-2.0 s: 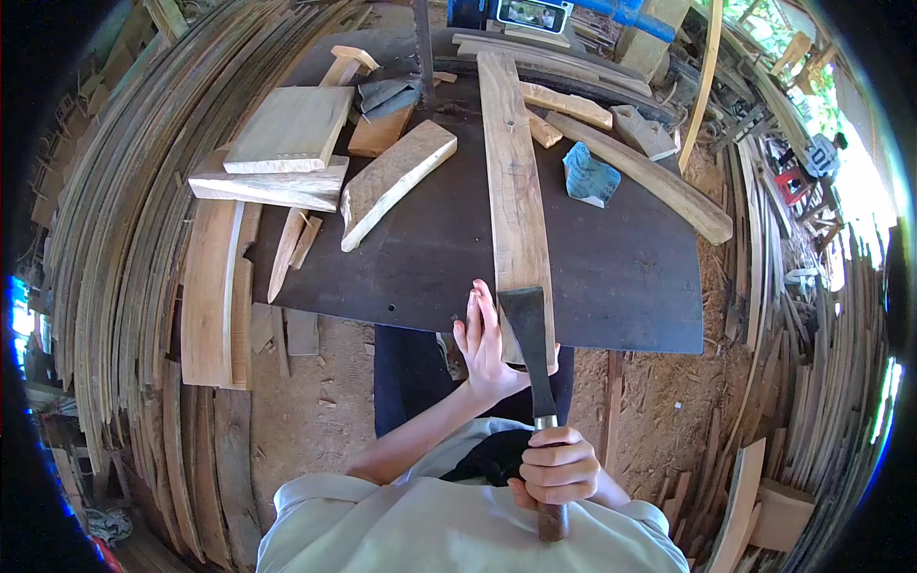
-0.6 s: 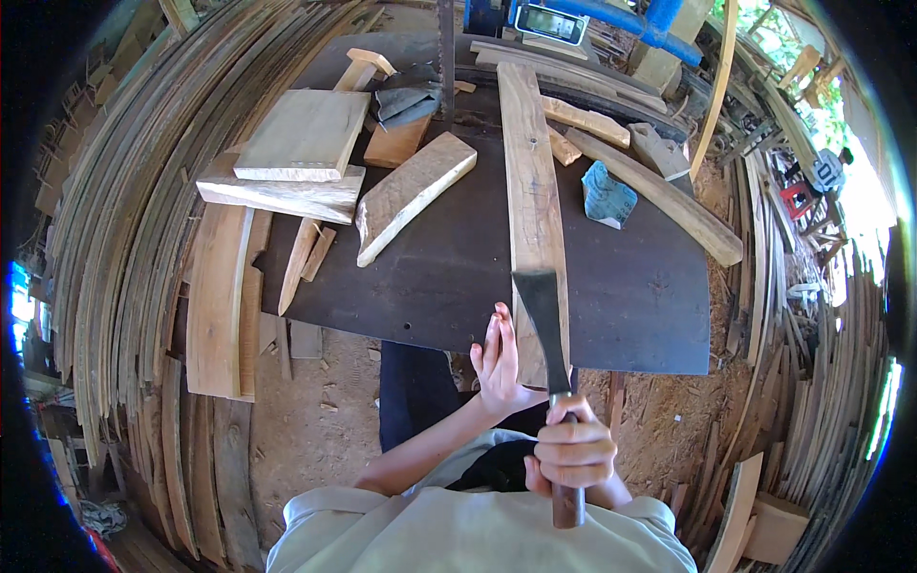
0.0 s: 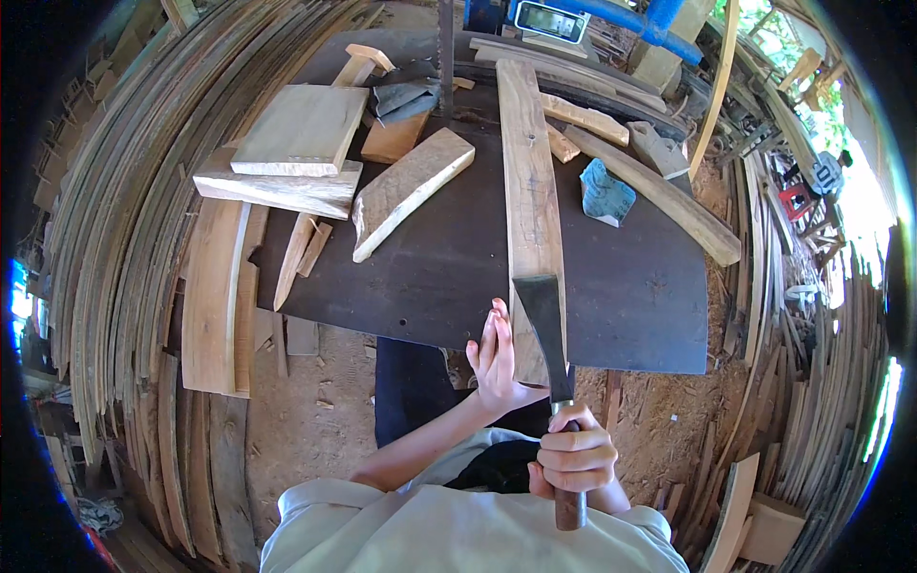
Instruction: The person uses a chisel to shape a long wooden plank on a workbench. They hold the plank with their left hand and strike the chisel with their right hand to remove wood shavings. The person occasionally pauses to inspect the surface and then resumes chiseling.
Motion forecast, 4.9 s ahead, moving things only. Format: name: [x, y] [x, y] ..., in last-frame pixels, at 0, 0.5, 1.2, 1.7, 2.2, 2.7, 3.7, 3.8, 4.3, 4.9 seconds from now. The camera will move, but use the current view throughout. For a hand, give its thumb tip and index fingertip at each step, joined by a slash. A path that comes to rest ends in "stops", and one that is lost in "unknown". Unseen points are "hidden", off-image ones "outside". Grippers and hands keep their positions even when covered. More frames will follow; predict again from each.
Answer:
wide-bladed chisel with wooden handle: [560, 393] [559, 386] [559, 366] [564, 376] [552, 374] [553, 368] [553, 371] [548, 363] [555, 378] [557, 378]
right hand: [539, 454]/[548, 470] [542, 448]/[551, 463] [541, 426]/[550, 442] [543, 435]/[553, 453] [530, 431]/[540, 449] [531, 428]/[542, 446] [530, 430]/[543, 448] [526, 423]/[536, 442] [533, 436]/[542, 452] [535, 437]/[545, 453]

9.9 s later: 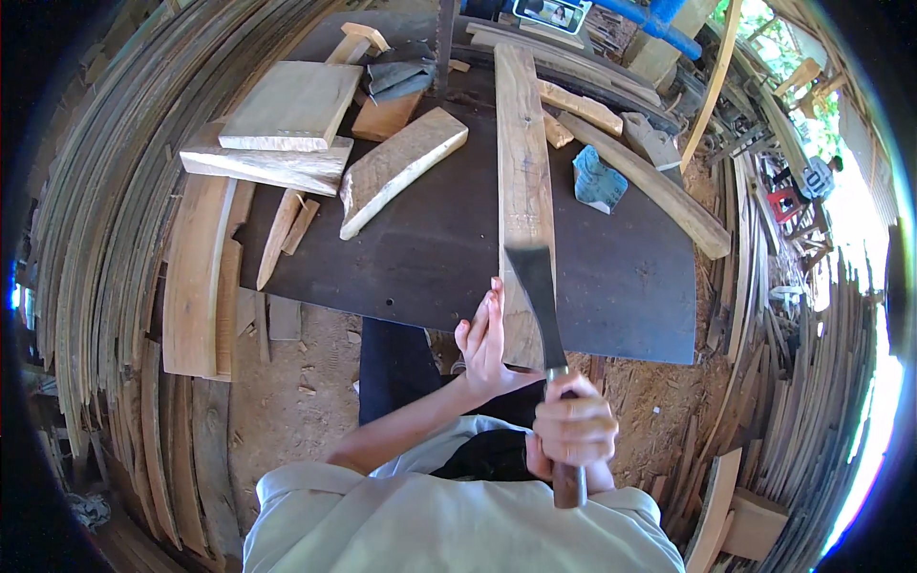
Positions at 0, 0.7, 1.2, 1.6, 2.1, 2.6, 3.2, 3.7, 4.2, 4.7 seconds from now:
wide-bladed chisel with wooden handle: [556, 365] [549, 384] [540, 385] [538, 387] [534, 388] [528, 386] [534, 385] stops
right hand: [538, 426]/[544, 444] [527, 448]/[534, 460] [511, 442]/[520, 457] [510, 446]/[519, 459] [503, 447]/[514, 460] [498, 443]/[509, 458] [506, 446]/[517, 459] [509, 438]/[522, 452] [513, 433]/[528, 451] [511, 429]/[530, 446]

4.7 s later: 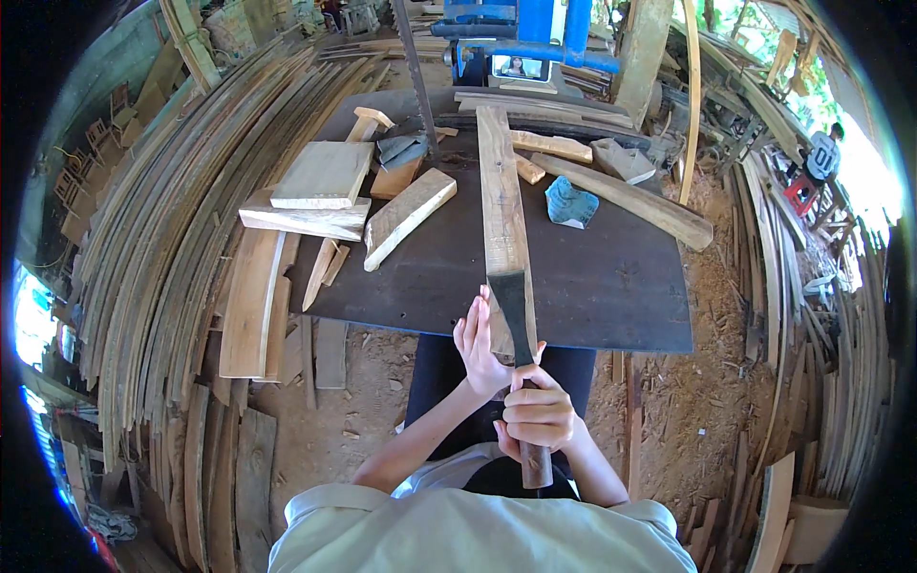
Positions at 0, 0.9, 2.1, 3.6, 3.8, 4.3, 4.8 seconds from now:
wide-bladed chisel with wooden handle: [526, 371] [530, 367] [546, 380] [517, 375] [513, 360] [522, 375] [530, 360]
left hand: [540, 342]/[479, 303] [535, 343]/[479, 300] [546, 362]/[483, 317] [545, 357]/[475, 317] [546, 354]/[473, 315] [546, 363]/[476, 319] [547, 362]/[475, 317]
right hand: [504, 415]/[523, 431] [513, 412]/[531, 426] [525, 444]/[542, 450] [500, 440]/[517, 444] [496, 423]/[511, 429] [502, 436]/[517, 441] [516, 429]/[531, 431]

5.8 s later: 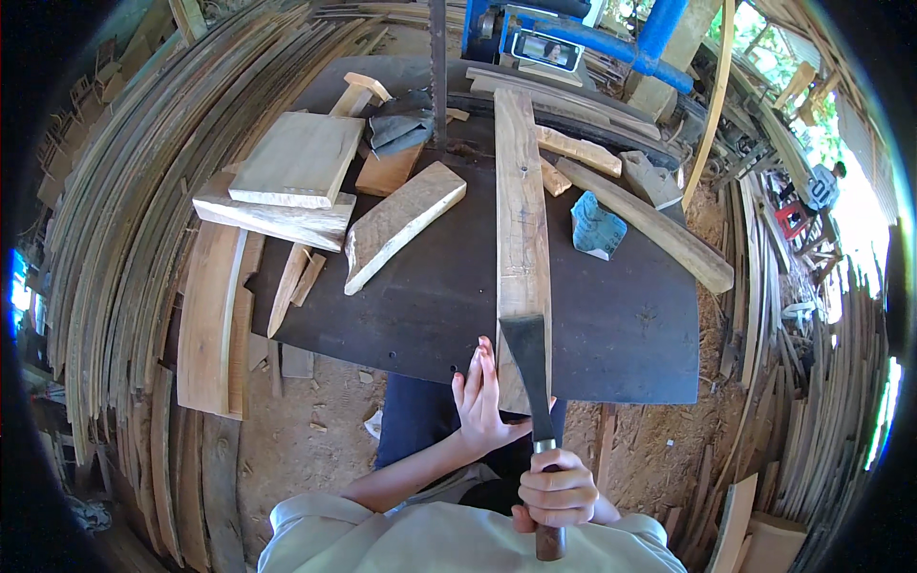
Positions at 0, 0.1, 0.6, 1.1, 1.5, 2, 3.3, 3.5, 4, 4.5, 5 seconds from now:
wide-bladed chisel with wooden handle: [543, 433] [542, 429] [544, 416] [541, 399] [537, 427] [539, 437] [544, 413] [542, 405] [542, 401] [541, 384] [548, 406]
right hand: [518, 492]/[530, 499] [518, 486]/[530, 493] [523, 478]/[536, 487] [520, 463]/[533, 473] [513, 485]/[530, 494] [515, 496]/[530, 504] [515, 478]/[530, 484] [519, 463]/[520, 458] [530, 452]/[532, 448] [531, 434]/[529, 430] [532, 447]/[533, 446]

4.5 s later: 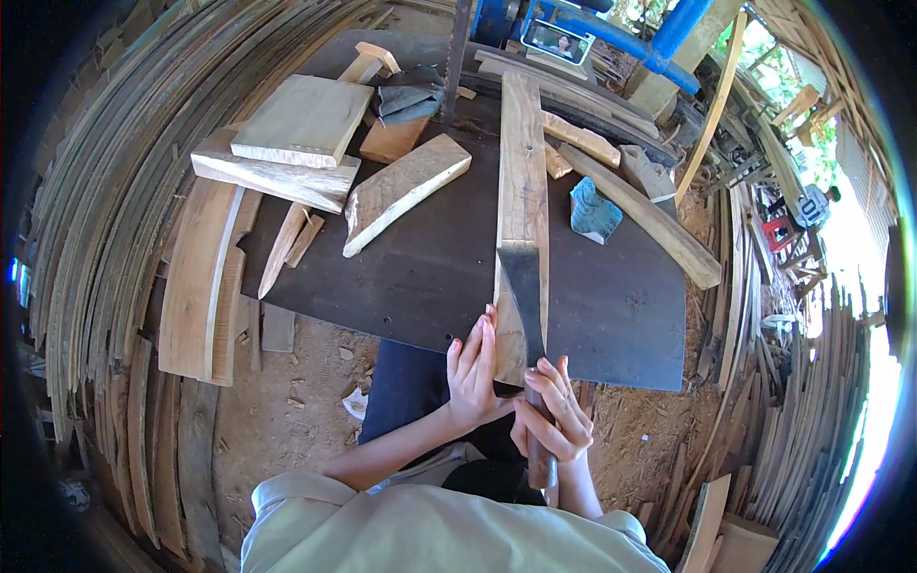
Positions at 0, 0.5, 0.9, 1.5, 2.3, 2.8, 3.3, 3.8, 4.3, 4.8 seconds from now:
wide-bladed chisel with wooden handle: [536, 361] [542, 383] [539, 376] [536, 362] [529, 359] [540, 361] [539, 366] [526, 349] [543, 354] [542, 353]
left hand: [531, 379]/[481, 324] [538, 380]/[484, 325] [536, 379]/[487, 324] [528, 375]/[490, 324] [516, 353]/[505, 312] [546, 361]/[518, 306] [559, 356]/[533, 302] [536, 352]/[524, 309] [501, 356]/[506, 311] [502, 352]/[513, 311]
right hand: [523, 412]/[523, 406] [524, 424]/[526, 423] [524, 422]/[525, 416] [513, 411]/[519, 401] [512, 393]/[515, 392] [526, 388]/[527, 380] [535, 382]/[534, 373] [521, 389]/[521, 376] [533, 384]/[535, 383] [530, 383]/[534, 384]

